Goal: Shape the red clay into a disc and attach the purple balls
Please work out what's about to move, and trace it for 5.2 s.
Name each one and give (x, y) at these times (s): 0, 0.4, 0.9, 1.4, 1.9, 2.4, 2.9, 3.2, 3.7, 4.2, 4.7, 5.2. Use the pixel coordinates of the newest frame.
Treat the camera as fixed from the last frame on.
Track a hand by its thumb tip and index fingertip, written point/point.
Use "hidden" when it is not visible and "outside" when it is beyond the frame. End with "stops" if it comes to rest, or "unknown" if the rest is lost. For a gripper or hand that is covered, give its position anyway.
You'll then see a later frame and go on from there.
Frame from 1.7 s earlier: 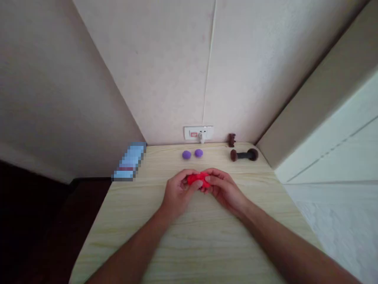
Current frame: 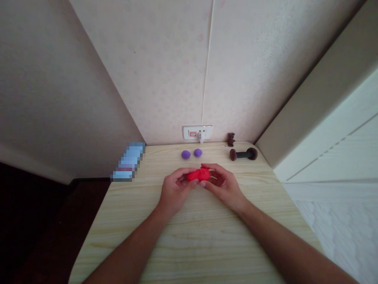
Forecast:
red clay: (199, 174) (199, 177) (201, 174) (201, 175) (204, 180) (203, 182) (202, 183) (203, 179) (202, 183) stops
left hand: (201, 181)/(197, 171) (199, 181)/(196, 173) (196, 175)/(196, 170) (200, 181)/(196, 174) (202, 186)/(197, 167) (203, 183)/(202, 181) (202, 182)/(201, 180) (203, 182)/(201, 179) (198, 177)/(199, 177) (205, 183)/(202, 183) (202, 181)/(200, 178) (201, 181)/(199, 182)
right hand: (201, 185)/(202, 167) (203, 182)/(201, 169) (206, 178)/(211, 170) (198, 189)/(201, 170) (202, 188)/(200, 179) (200, 187)/(200, 191) (203, 180)/(202, 179) (202, 186)/(202, 178) (206, 178)/(203, 177) (203, 183)/(202, 181) (206, 178)/(204, 176) (207, 178)/(206, 181)

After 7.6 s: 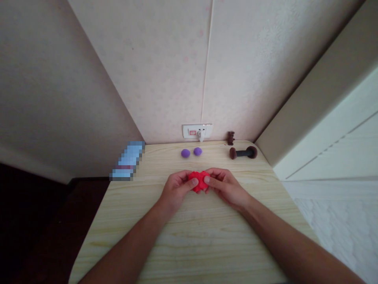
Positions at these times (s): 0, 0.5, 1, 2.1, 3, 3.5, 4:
red clay: (200, 181) (201, 176) (205, 177) (199, 180) (194, 192) hidden hidden
left hand: (200, 179)/(201, 180) (204, 183)/(201, 178) (202, 178)/(200, 169) (196, 173)/(196, 178) (204, 179)/(207, 176) unknown
right hand: (203, 180)/(202, 180) (202, 187)/(202, 170) (202, 184)/(200, 174) (199, 188)/(201, 179) (184, 196)/(184, 166) unknown

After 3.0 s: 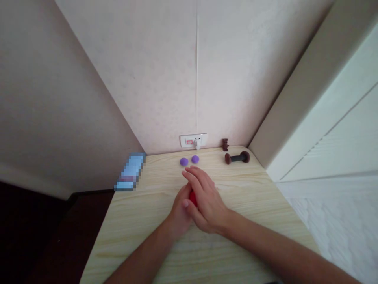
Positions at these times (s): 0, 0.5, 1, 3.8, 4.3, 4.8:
red clay: (193, 198) hidden hidden hidden hidden (191, 156)

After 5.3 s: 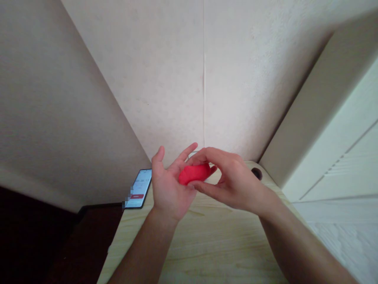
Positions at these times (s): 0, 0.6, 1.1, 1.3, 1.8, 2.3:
red clay: (194, 174) (186, 172) (183, 176) (192, 163) (199, 152) (202, 185)
left hand: (165, 145)/(197, 144) (172, 147)/(187, 145) (164, 147)/(186, 145) (174, 150)/(192, 144) (175, 149)/(189, 142) (190, 154)/(216, 152)
right hand: (192, 183)/(193, 173) (190, 181)/(184, 175) (187, 187)/(181, 181) (194, 171)/(192, 166) (197, 161)/(203, 151) (204, 164)/(196, 138)

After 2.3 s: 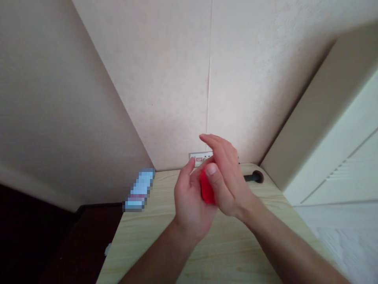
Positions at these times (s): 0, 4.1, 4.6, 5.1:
red clay: (207, 186) hidden (209, 214) (211, 201)
left hand: (195, 154)/(220, 153) (221, 202)/(228, 195) unknown
right hand: (210, 164)/(201, 138) (179, 206)/(198, 201) (178, 218)/(175, 188) (214, 219)/(181, 176)

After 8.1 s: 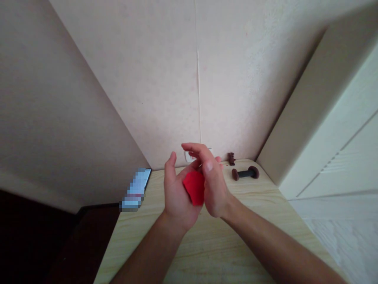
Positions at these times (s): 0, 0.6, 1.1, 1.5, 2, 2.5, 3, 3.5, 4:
red clay: (194, 187) (194, 170) (192, 150) (191, 160) (191, 164) (196, 163) (193, 160) (197, 163) (196, 164)
left hand: (177, 153)/(206, 151) (177, 154)/(198, 152) (176, 148)/(184, 144) (184, 151)/(190, 152) (187, 151)/(195, 153) (200, 159)/(203, 159) (197, 157)/(198, 153) (197, 159)/(200, 154) (194, 158)/(196, 152)
right hand: (204, 162)/(181, 149) (193, 150)/(186, 158) (198, 143)/(193, 150) (195, 156)/(191, 140) (194, 162)/(189, 148) (197, 153)/(196, 152) (196, 155)/(195, 154) (197, 156)/(197, 155) (198, 158)/(195, 155)

